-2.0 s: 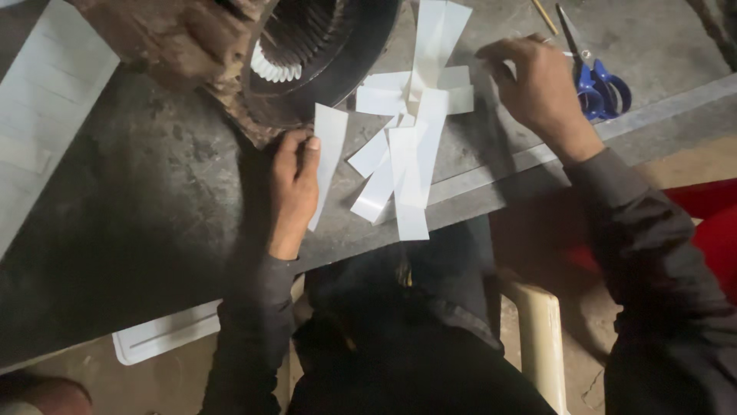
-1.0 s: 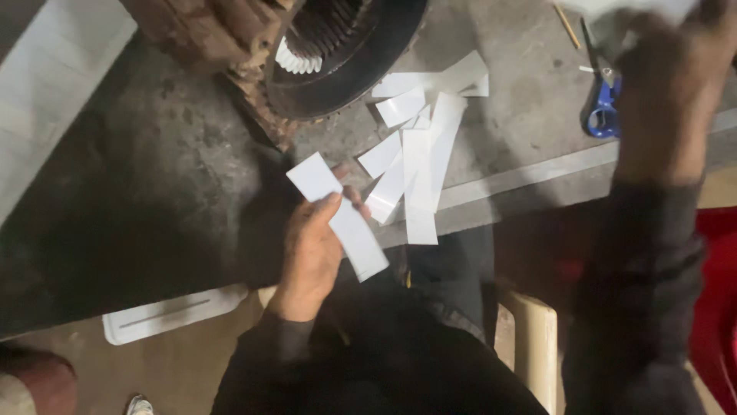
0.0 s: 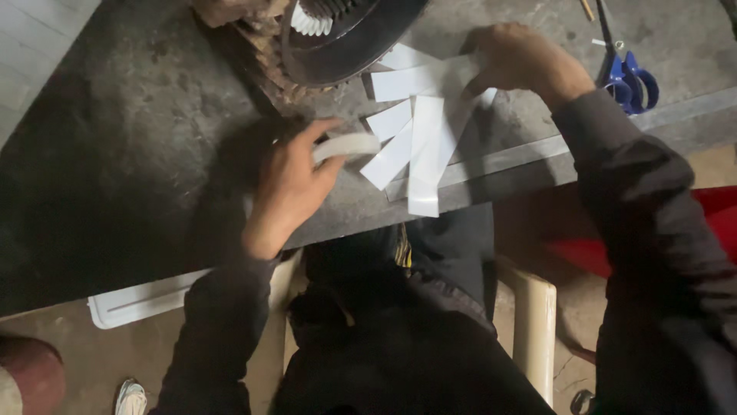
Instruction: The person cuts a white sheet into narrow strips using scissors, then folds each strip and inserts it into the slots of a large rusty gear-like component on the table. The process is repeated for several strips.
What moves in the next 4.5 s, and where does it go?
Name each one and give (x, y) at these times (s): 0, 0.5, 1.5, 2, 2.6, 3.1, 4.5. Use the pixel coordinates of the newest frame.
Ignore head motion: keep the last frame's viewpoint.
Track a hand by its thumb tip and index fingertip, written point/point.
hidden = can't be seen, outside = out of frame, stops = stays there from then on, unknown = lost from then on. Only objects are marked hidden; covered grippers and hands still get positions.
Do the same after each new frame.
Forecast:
curved white strip: (343, 145) (387, 86) (292, 130) (148, 149) (110, 156) stops
curved white strip: (343, 145) (388, 86) (292, 130) (148, 149) (110, 156) stops
bunch of white strips: (419, 138) (435, 121) (336, 161) (186, 140) (166, 159) stops
flat white strip: (415, 81) (443, 84) (469, 93) (430, 98) (240, 142) (210, 156) (210, 156)
white strip with creased ends: (417, 63) (448, 53) (441, 69) (433, 94) (262, 132) (384, 266) (412, 300)
left hand: (346, 155)/(339, 124) (402, 99)/(383, 81) (346, 162)/(357, 128) (172, 162)/(175, 149) (44, 171)/(33, 159) (382, 252)/(383, 239) (422, 256)/(421, 236)
right hand: (468, 94)/(468, 51) (497, 97)/(494, 81) (502, 95)/(512, 82) (466, 119)/(473, 101) (280, 137)/(288, 131) (404, 231)/(408, 213) (434, 250)/(437, 235)

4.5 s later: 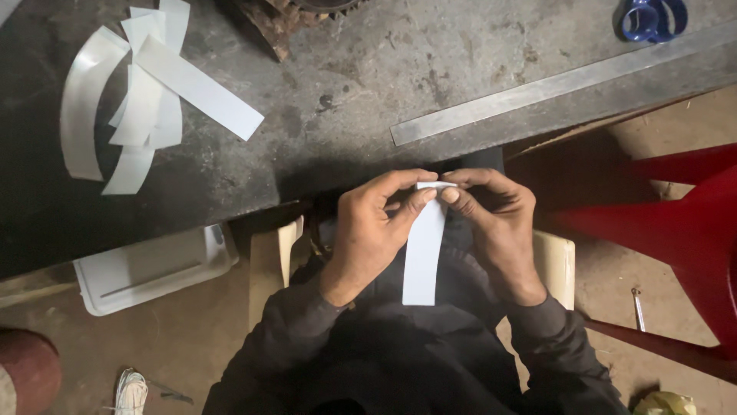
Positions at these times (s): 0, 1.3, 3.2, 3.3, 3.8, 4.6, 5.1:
white strip with creased ends: (425, 242) (442, 246) (295, 192) (310, 188) (361, 190) (404, 190) (412, 218)
long steel ruler: (576, 81) (576, 81) hidden (630, 70) (596, 78) (556, 76) (556, 76)
left hand: (434, 193)/(432, 174) (434, 198)/(437, 183) (236, 138)/(225, 122) (254, 137)/(244, 121) (349, 153)/(344, 131) (418, 181)/(414, 144) (414, 183)/(414, 168)

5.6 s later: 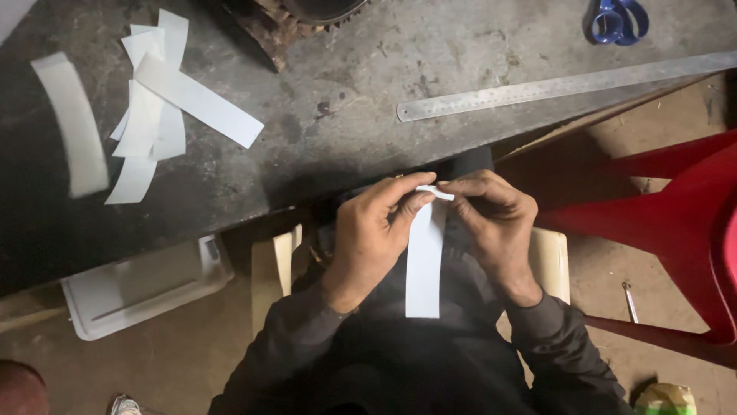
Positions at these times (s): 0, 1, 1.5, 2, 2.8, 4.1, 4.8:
white strip with creased ends: (425, 251) (418, 250) (419, 251) (419, 252) (428, 253) (426, 260) (416, 233)
left hand: (431, 196)/(428, 172) (422, 202)/(428, 182) (422, 202)/(427, 187) (423, 201)/(427, 191) (443, 207)/(435, 194) (438, 202)/(430, 192) (433, 197)/(431, 191)

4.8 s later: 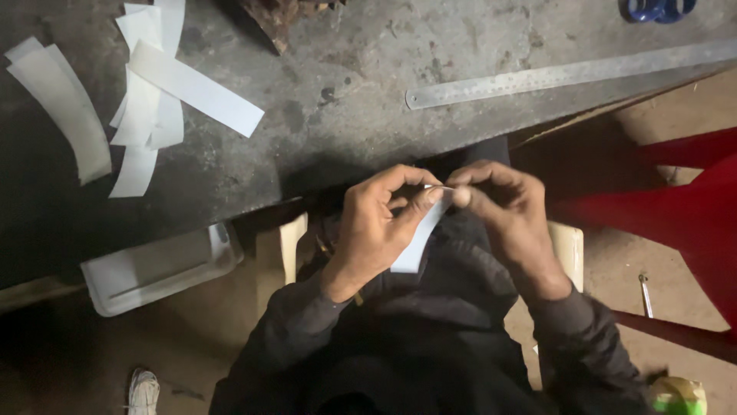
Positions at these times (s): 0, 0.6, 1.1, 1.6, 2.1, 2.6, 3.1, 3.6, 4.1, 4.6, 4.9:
white strip with creased ends: (420, 228) (419, 203) (491, 208) (433, 228) (437, 226) (435, 235) (437, 232) (445, 255) (441, 241) (438, 238) (327, 83)
left hand: (438, 192)/(437, 185) (402, 169)/(409, 163) (426, 183)/(425, 150) (429, 179)/(430, 165) (434, 188)/(436, 173) (437, 190)/(436, 174) (444, 196)/(443, 181) (446, 198)/(445, 185) (451, 196)/(449, 182) (447, 193)/(451, 182) (431, 152)/(429, 126)
right hand: (455, 198)/(458, 186) (432, 221)/(435, 198) (493, 156)/(503, 155) (450, 176)/(453, 170) (459, 180)/(461, 175) (450, 194)/(457, 174) (455, 195)/(459, 184) (459, 192)/(460, 187) (464, 191)/(467, 183) (467, 191)/(468, 182) (467, 114)/(474, 75)

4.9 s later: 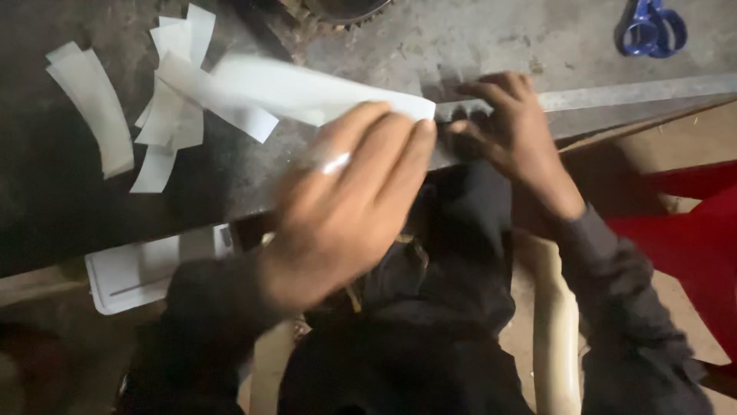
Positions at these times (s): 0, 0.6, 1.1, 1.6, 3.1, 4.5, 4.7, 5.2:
white strip with creased ends: (322, 95) (377, 139) (375, 141) (378, 151) (378, 116) (436, 218) (418, 210) (345, 175)
long steel ruler: (610, 95) (606, 83) (590, 80) (589, 66) (641, 63) (619, 68) stops
left hand: (410, 157)/(408, 134) (459, 186)/(434, 133) (457, 191)/(435, 139) (459, 195)/(439, 144) (447, 173)/(426, 124) (428, 223)/(426, 201) (426, 231)/(422, 215) (404, 159)/(395, 150)
right hand: (456, 130)/(463, 95) (457, 124)/(458, 94) (455, 134)/(450, 120) (446, 121)/(440, 106) (467, 89)/(467, 79) (447, 227)/(466, 193) (447, 222)/(456, 206) (458, 158)/(457, 142)

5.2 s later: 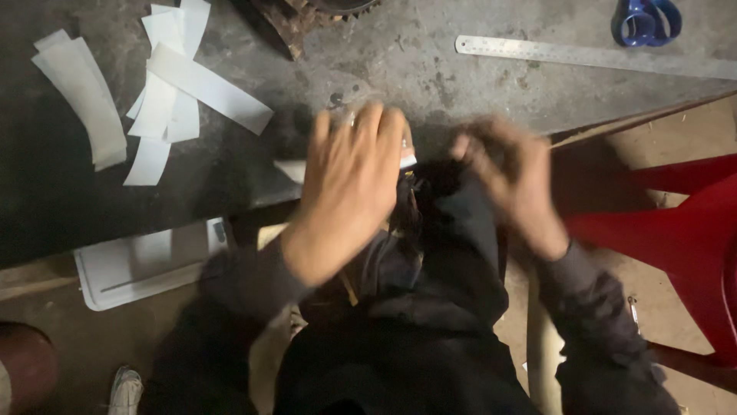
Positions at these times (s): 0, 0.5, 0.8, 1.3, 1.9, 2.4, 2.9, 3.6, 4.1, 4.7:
white strip with creased ends: (346, 167) (353, 131) (357, 133) (355, 151) (356, 131) (356, 139) (357, 135) (441, 166) (460, 176) (420, 118)
long steel ruler: (616, 59) (610, 65) (568, 76) (534, 74) (579, 63) (547, 75) (567, 74) (603, 62) stops
left hand: (405, 151)/(396, 143) (413, 122)/(406, 106) (444, 178)/(415, 131) (445, 188)/(414, 147) (437, 173)/(415, 121) (426, 178)/(402, 129) (439, 179)/(405, 126) (435, 162)/(444, 146) (469, 203)/(457, 141) (407, 126)/(407, 93)
right hand: (458, 151)/(458, 135) (465, 81)/(468, 67) (436, 117)/(440, 100) (431, 137)/(429, 120) (432, 84)/(430, 70) (424, 127)/(419, 108) (434, 118)/(431, 99) (468, 175)/(472, 162) (471, 193)/(484, 178) (423, 134)/(436, 94)

